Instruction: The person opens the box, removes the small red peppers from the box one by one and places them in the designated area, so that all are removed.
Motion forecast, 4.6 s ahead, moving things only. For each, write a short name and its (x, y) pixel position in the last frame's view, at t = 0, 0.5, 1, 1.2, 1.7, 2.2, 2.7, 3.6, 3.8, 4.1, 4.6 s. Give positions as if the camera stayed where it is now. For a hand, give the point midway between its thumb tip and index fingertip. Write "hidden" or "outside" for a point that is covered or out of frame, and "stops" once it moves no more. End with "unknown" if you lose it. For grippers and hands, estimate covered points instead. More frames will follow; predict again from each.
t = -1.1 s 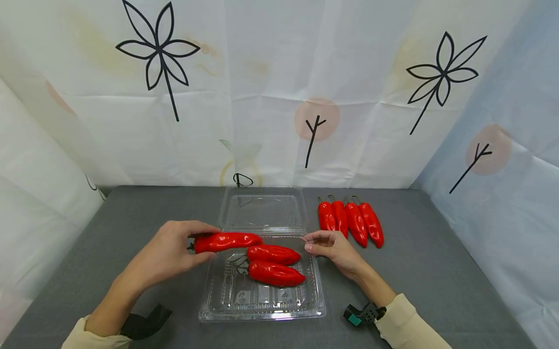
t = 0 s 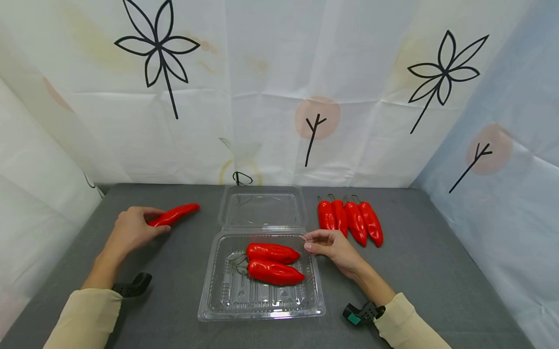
red pepper: (174, 214) (159, 209) (156, 208) (156, 208) (157, 208) (156, 208) (162, 212) (160, 218) (161, 216) (162, 217) (153, 228)
left hand: (162, 222) (146, 220) (146, 218) (147, 218) (146, 218) (146, 218) (147, 218) (135, 215) (132, 215) (138, 215) (143, 213)

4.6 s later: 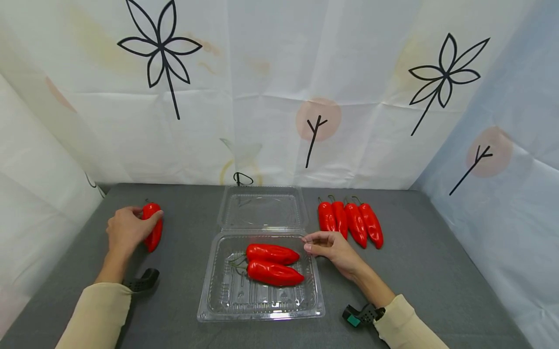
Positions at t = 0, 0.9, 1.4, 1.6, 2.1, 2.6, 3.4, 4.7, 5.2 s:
red pepper: (154, 228) (149, 215) (143, 226) stops
red pepper: (275, 273) (275, 273) (275, 273) (275, 273) (275, 273) (275, 273) (276, 278) (265, 256) (210, 216)
left hand: (144, 213) (150, 205) (205, 217) (227, 234) (249, 259) (262, 275) (265, 281) (251, 259) (197, 224)

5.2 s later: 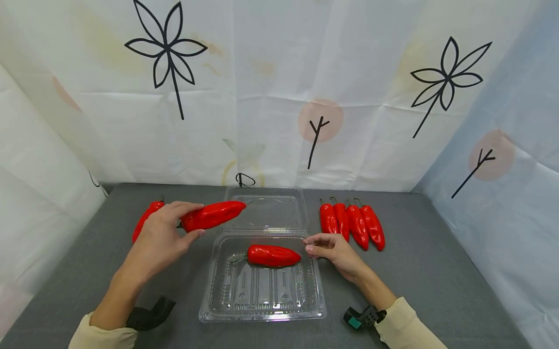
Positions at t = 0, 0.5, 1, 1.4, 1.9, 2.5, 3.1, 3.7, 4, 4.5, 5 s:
red pepper: (212, 215) (187, 211) (193, 220) (194, 224) (195, 226) (194, 228) (194, 229) (194, 228) (193, 228) (179, 222) (174, 218)
left hand: (199, 223) (176, 219) (180, 227) (180, 229) (183, 228) (184, 228) (181, 221) (181, 220) (183, 220) (175, 220) (169, 218)

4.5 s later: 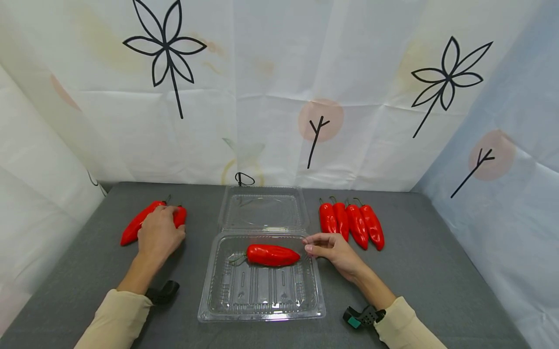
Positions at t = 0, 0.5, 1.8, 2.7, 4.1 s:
red pepper: (178, 221) (173, 218) (165, 221) stops
left hand: (174, 219) (168, 217) (214, 217) (267, 249) (272, 258)

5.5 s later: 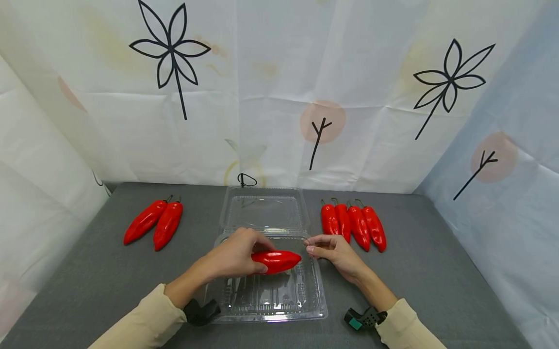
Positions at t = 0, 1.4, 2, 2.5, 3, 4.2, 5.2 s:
red pepper: (273, 262) (195, 224) (196, 233) (198, 234) (198, 238) (202, 241) (198, 227)
left hand: (269, 263) (188, 222) (190, 231) (193, 231) (194, 227) (199, 243) (195, 231)

